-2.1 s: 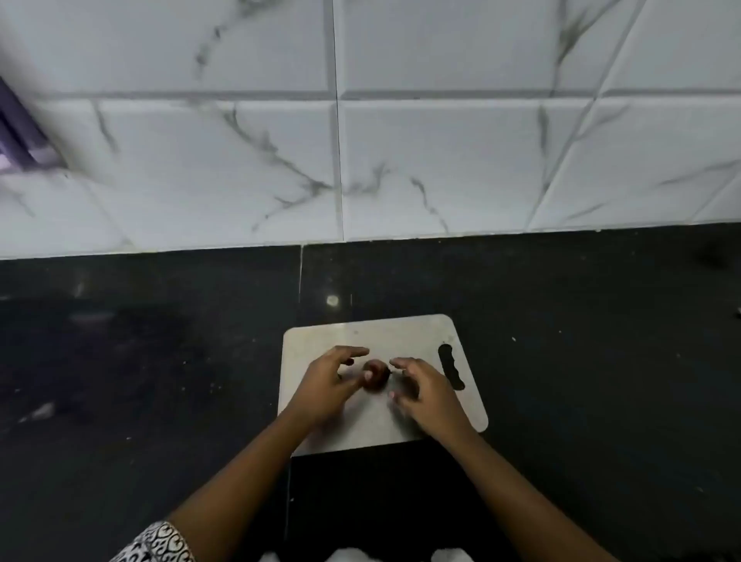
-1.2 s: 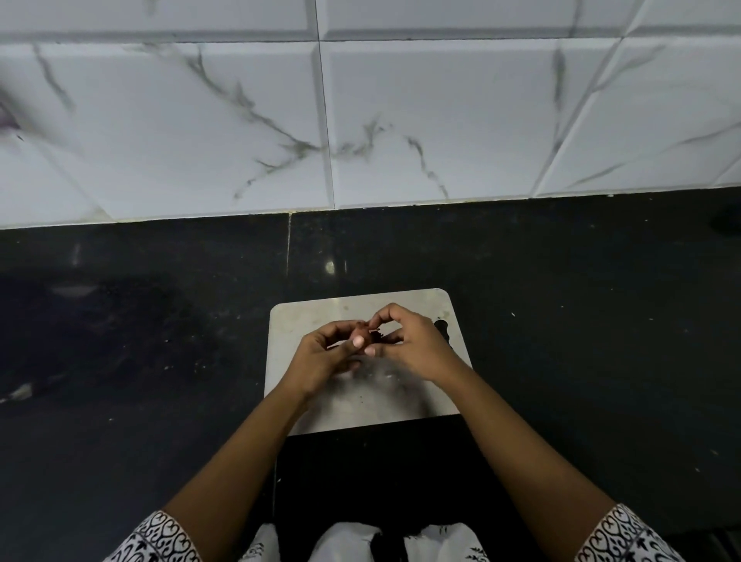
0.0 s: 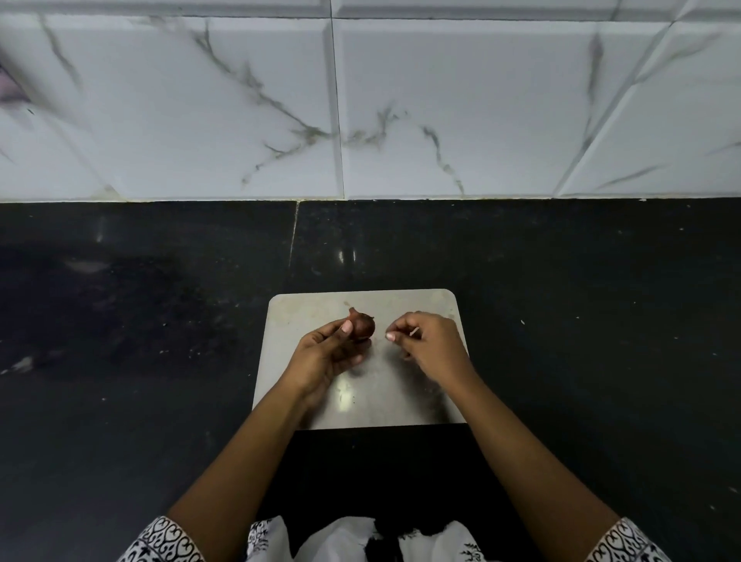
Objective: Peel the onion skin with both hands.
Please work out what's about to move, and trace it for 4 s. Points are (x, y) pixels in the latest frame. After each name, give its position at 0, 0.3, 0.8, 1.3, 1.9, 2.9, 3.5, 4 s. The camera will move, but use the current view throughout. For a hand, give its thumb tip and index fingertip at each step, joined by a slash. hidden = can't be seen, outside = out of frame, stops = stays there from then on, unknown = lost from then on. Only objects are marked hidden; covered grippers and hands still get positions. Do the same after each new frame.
right hand: (389, 335)/(386, 331) (381, 334)/(392, 333) (364, 324)/(360, 307) (364, 318)/(362, 306) (365, 321)/(365, 310) (371, 318)/(369, 315) (365, 326)/(376, 325) (369, 323)/(372, 326)

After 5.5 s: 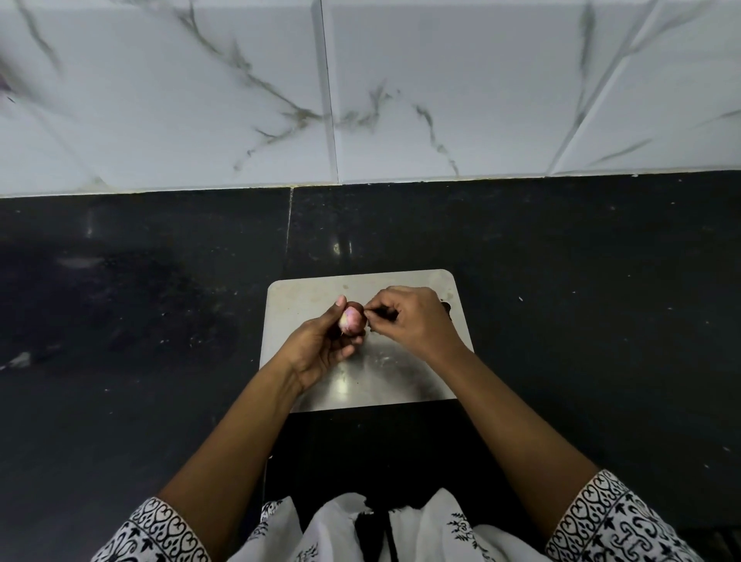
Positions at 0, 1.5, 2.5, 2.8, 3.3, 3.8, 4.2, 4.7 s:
small red onion: (352, 319) (353, 313) (352, 310) (347, 305) (345, 306) (344, 306) (345, 306) (343, 312)
left hand: (346, 296)/(364, 312) (346, 310)/(364, 309) (350, 302)/(365, 304) (338, 299)/(355, 304) (336, 306)/(347, 302) (350, 317)/(338, 295) (355, 323)/(339, 295) (345, 317)/(343, 298)
right hand: (367, 313)/(368, 307) (364, 323)/(360, 298) (361, 303)/(363, 299) (367, 327)/(367, 321) (382, 314)/(369, 309) (359, 299)/(358, 293) (360, 301)/(361, 300) (365, 306)/(366, 307)

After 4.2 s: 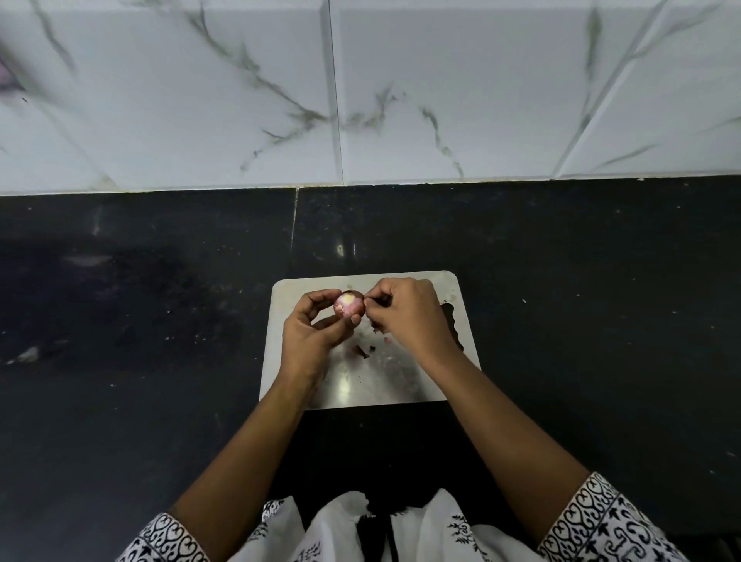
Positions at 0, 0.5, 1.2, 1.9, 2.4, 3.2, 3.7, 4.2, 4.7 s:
left hand: (358, 322)/(343, 295) (349, 316)/(347, 298) (331, 308)/(344, 307) (346, 303)/(358, 295) (346, 308)/(349, 300) (352, 307)/(352, 301) (349, 309)/(352, 306) (336, 302)/(351, 299) (353, 293)/(362, 293)
right hand: (363, 301)/(365, 300) (368, 306)/(370, 307) (379, 308)/(372, 308) (361, 294)/(365, 295) (361, 296)/(360, 289) (365, 299)/(365, 297) (362, 311)/(370, 307) (372, 299)/(372, 302) (364, 293)/(366, 293)

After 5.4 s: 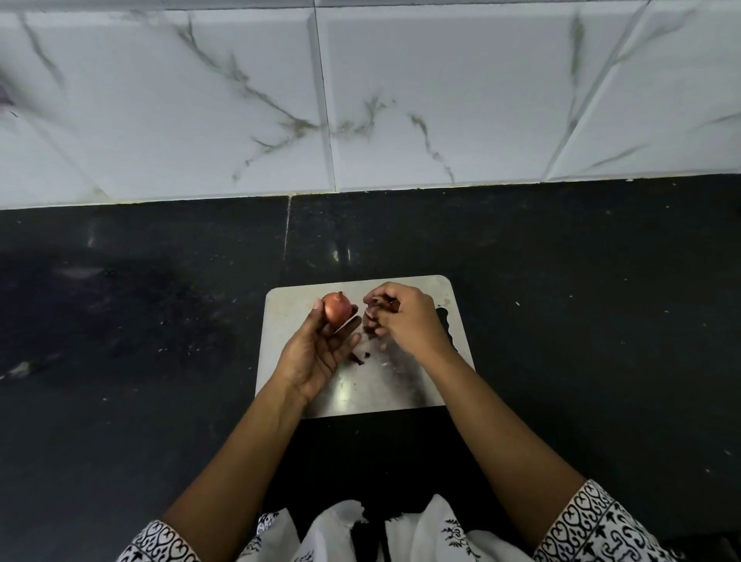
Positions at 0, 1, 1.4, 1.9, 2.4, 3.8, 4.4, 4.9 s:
left hand: (322, 302)/(345, 301) (358, 326)/(340, 287) (361, 325)/(343, 289) (364, 321)/(342, 289) (359, 323)/(341, 293) (341, 312)/(345, 297) (341, 312)/(347, 293) (340, 309)/(350, 291)
right hand: (376, 309)/(364, 300) (359, 311)/(362, 301) (356, 307)/(357, 298) (363, 304)/(360, 298) (355, 302)/(359, 299) (347, 326)/(347, 296) (350, 319)/(354, 295) (353, 314)/(360, 308)

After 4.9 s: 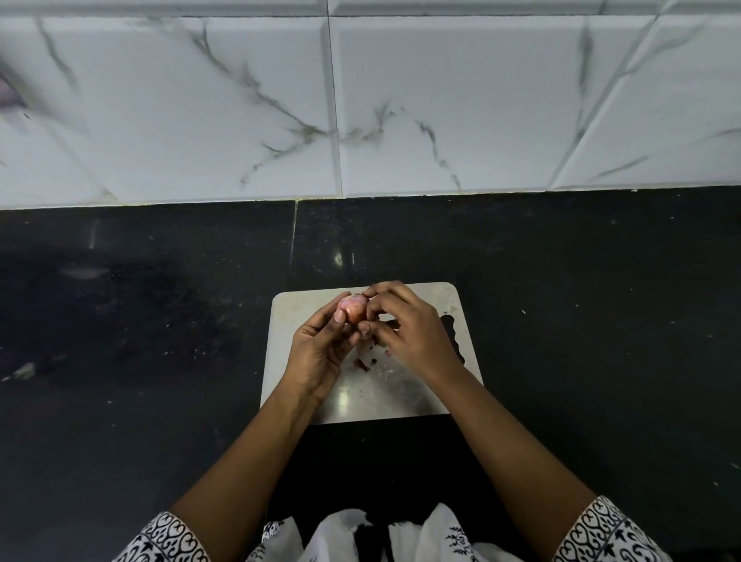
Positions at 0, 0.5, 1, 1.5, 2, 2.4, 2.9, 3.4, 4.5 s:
small red onion: (353, 308) (355, 309) (357, 304) (356, 309) (356, 324) (353, 322) (350, 317) stops
left hand: (351, 316)/(359, 298) (348, 314)/(359, 297) (355, 308)/(367, 301) (350, 317)/(364, 301) (351, 328)/(362, 315) stops
right hand: (362, 321)/(369, 315) (358, 318)/(363, 298) (365, 315)/(369, 300) (361, 320)/(363, 301) (365, 325)/(363, 314) (366, 320)/(364, 313) (370, 332)/(372, 325) (365, 319)/(366, 313) (361, 320)/(360, 301)

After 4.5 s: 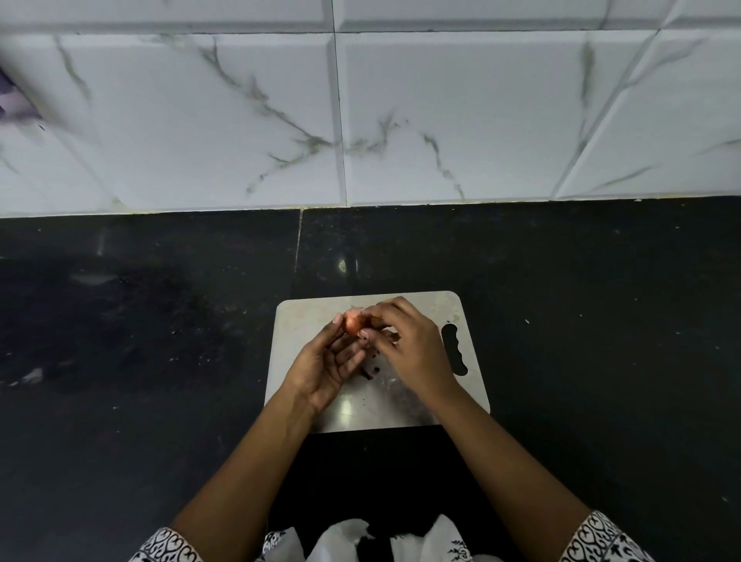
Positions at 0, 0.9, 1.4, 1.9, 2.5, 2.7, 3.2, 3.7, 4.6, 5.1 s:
small red onion: (355, 321) (360, 318) (351, 324) (352, 322) (340, 326) (333, 328) (333, 320) (333, 322) (340, 326) (342, 326)
left hand: (345, 318)/(360, 322) (350, 313)/(366, 320) (340, 324)/(355, 324) (348, 323)/(360, 314) (327, 328)/(341, 320) (321, 333)/(337, 317) (330, 331)/(335, 307) (333, 337)/(333, 308) (344, 341)/(339, 311) (340, 341)/(340, 312)
right hand: (364, 329)/(363, 310) (368, 327)/(372, 322) (380, 348)/(383, 338) (354, 331)/(358, 309) (373, 348)/(369, 329) (371, 347)/(372, 336) (347, 315)/(352, 303) (341, 323)/(350, 318) (348, 323)/(351, 311) (351, 323)/(358, 321)

